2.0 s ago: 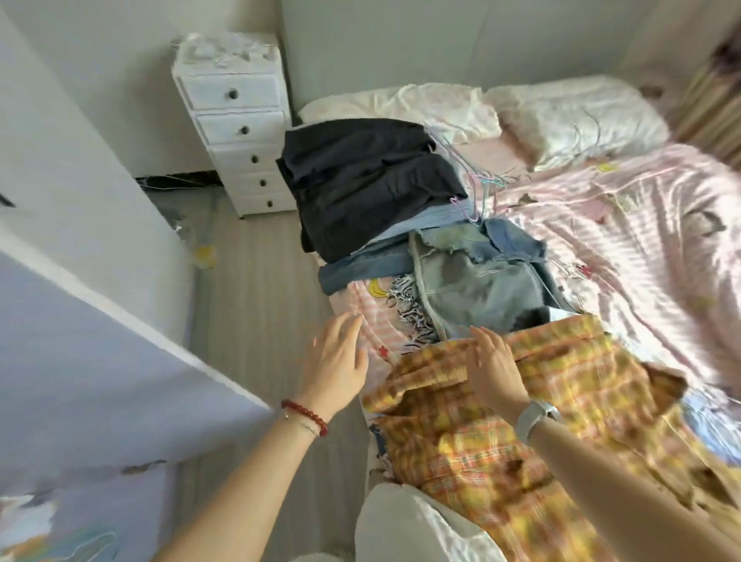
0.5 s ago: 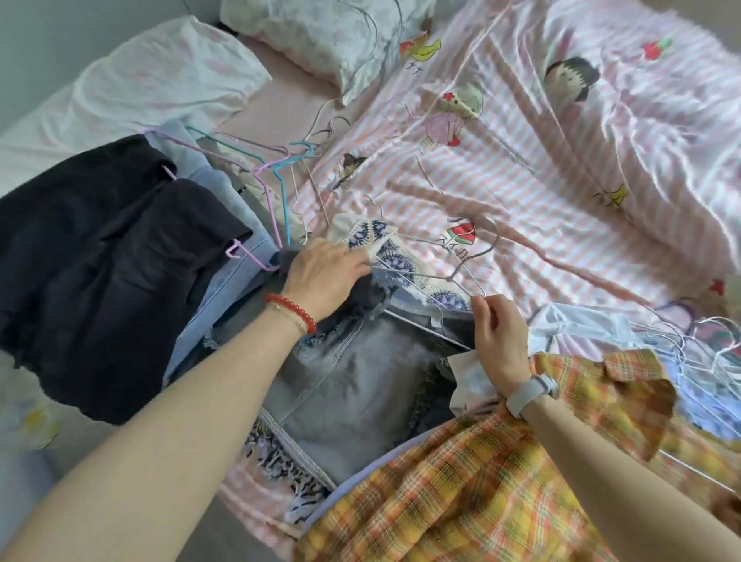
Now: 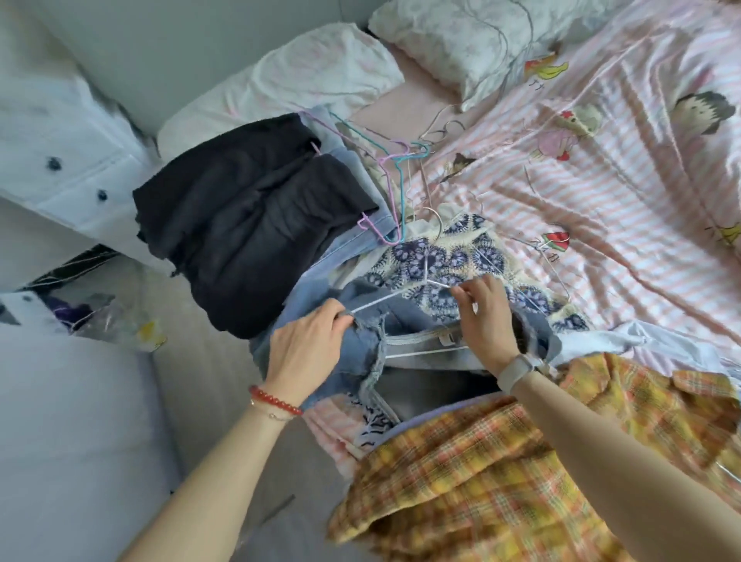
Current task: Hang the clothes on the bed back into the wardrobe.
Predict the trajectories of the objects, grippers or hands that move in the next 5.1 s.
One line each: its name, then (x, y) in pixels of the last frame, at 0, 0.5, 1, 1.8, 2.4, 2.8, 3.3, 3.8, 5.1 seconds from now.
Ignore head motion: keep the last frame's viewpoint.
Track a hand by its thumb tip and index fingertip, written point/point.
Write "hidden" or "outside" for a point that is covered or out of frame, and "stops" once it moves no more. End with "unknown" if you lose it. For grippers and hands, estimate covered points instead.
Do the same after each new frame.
frayed denim jacket on hanger: (399, 353) (226, 527) outside outside hidden hidden hidden hidden hidden
left hand: (348, 310)/(342, 310) (17, 551)/(22, 558) outside unknown
right hand: (455, 288)/(459, 299) (283, 361)/(292, 337) outside unknown

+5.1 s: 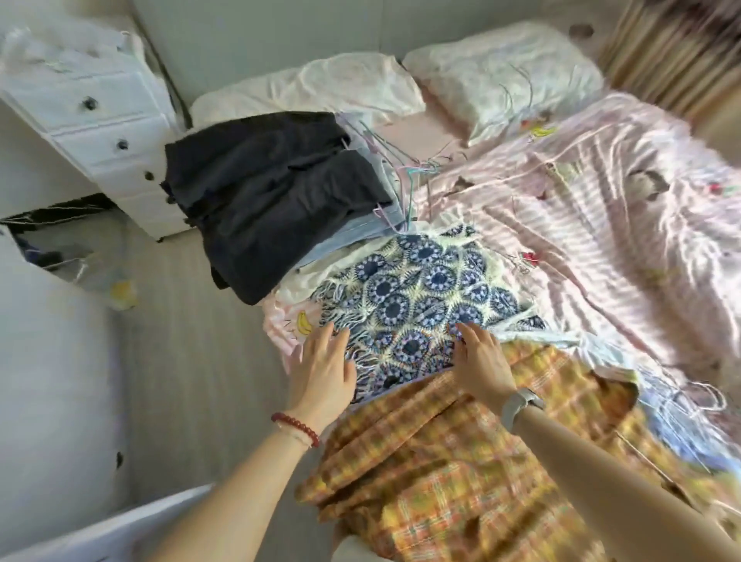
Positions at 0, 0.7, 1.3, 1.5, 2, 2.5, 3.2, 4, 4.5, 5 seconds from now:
blue and cream crochet top on hanger: (411, 301) (422, 296) (434, 309) (437, 315) (344, 374) outside outside hidden hidden hidden
left hand: (351, 356)/(346, 326) (428, 334)/(429, 307) (460, 222)/(453, 230) (423, 273)/(415, 285) (244, 392)/(242, 395) outside unknown
right hand: (459, 341)/(458, 319) (524, 287)/(524, 295) (541, 297)/(537, 306) (522, 305)/(519, 314) (374, 312)/(375, 319) outside unknown

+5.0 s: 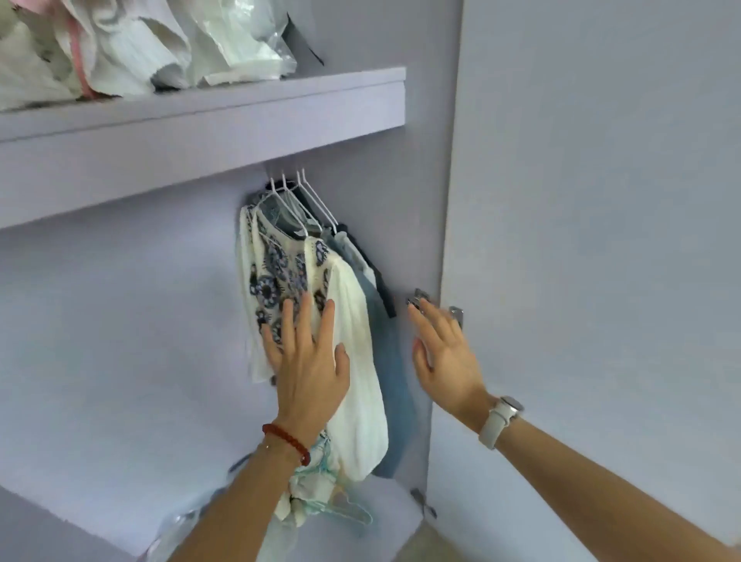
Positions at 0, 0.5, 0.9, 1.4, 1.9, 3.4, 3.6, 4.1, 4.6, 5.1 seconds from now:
yellow plaid shirt on hanger: outside outside outside outside outside outside outside (273, 475) (279, 373) (287, 350)
left hand: (335, 346)/(327, 303) outside/(626, 554) outside unknown
right hand: (417, 340)/(414, 311) outside unknown

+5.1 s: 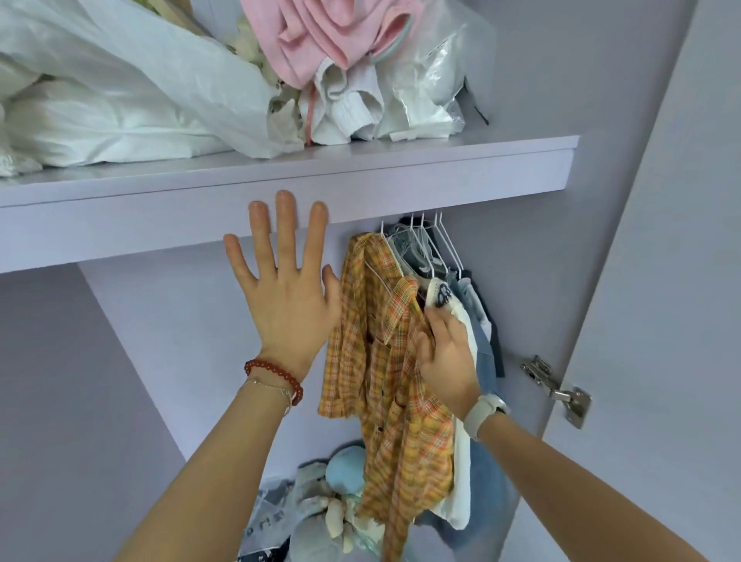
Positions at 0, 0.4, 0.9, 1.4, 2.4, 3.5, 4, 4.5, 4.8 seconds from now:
yellow plaid shirt on hanger: (388, 377) (374, 298) stops
light blue button shirt on hanger: hidden hidden hidden hidden hidden hidden outside (320, 486) (338, 417)
left hand: (321, 262)/(313, 200) (462, 479)/(460, 435) outside unknown
right hand: (423, 332)/(426, 308) (579, 534)/(580, 491) unknown

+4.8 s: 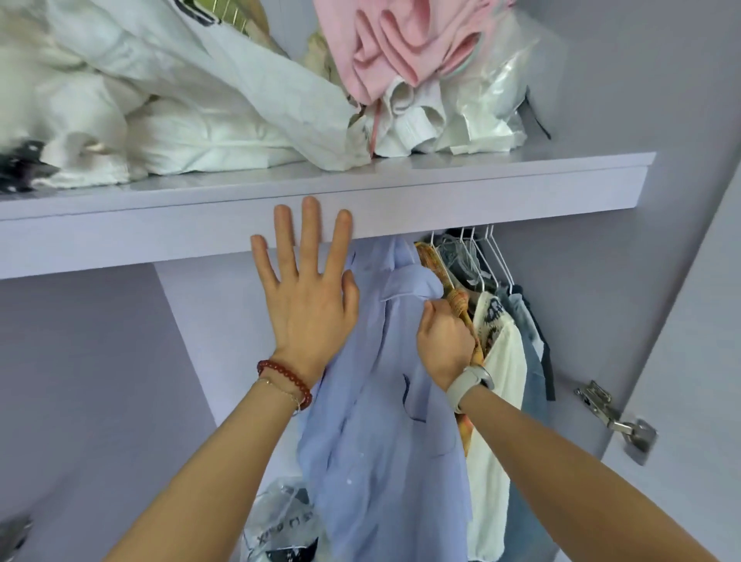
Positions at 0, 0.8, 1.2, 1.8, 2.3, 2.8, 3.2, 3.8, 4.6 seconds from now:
light blue button shirt on hanger: (388, 417) (426, 296) stops
left hand: (339, 267)/(336, 210) (415, 393)/(407, 349) outside unknown
right hand: (431, 301)/(431, 304) (503, 442)/(505, 405) outside unknown

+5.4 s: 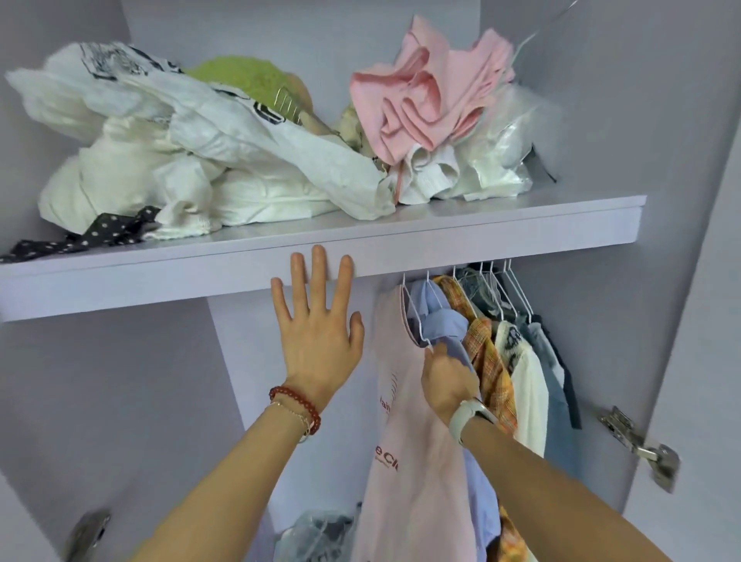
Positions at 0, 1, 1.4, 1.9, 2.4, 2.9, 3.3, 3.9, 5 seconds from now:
pink printed T-shirt on hanger: (417, 446) (429, 442) (440, 438) (436, 414) (414, 427) (435, 436) (438, 432) (413, 447) hidden
left hand: (350, 313)/(339, 258) (366, 337)/(380, 290) (424, 330)/(440, 298) (416, 333)/(425, 289) (401, 348)/(415, 313) (409, 336)/(402, 345) (419, 330)/(421, 317) (428, 377)/(433, 353) unknown
right hand: (430, 346)/(438, 345) (461, 352)/(468, 358) (475, 353)/(473, 360) (455, 306)/(451, 311) (435, 350)/(437, 338) (449, 347)/(451, 328) (473, 354)/(466, 362) (483, 426)/(476, 397) unknown

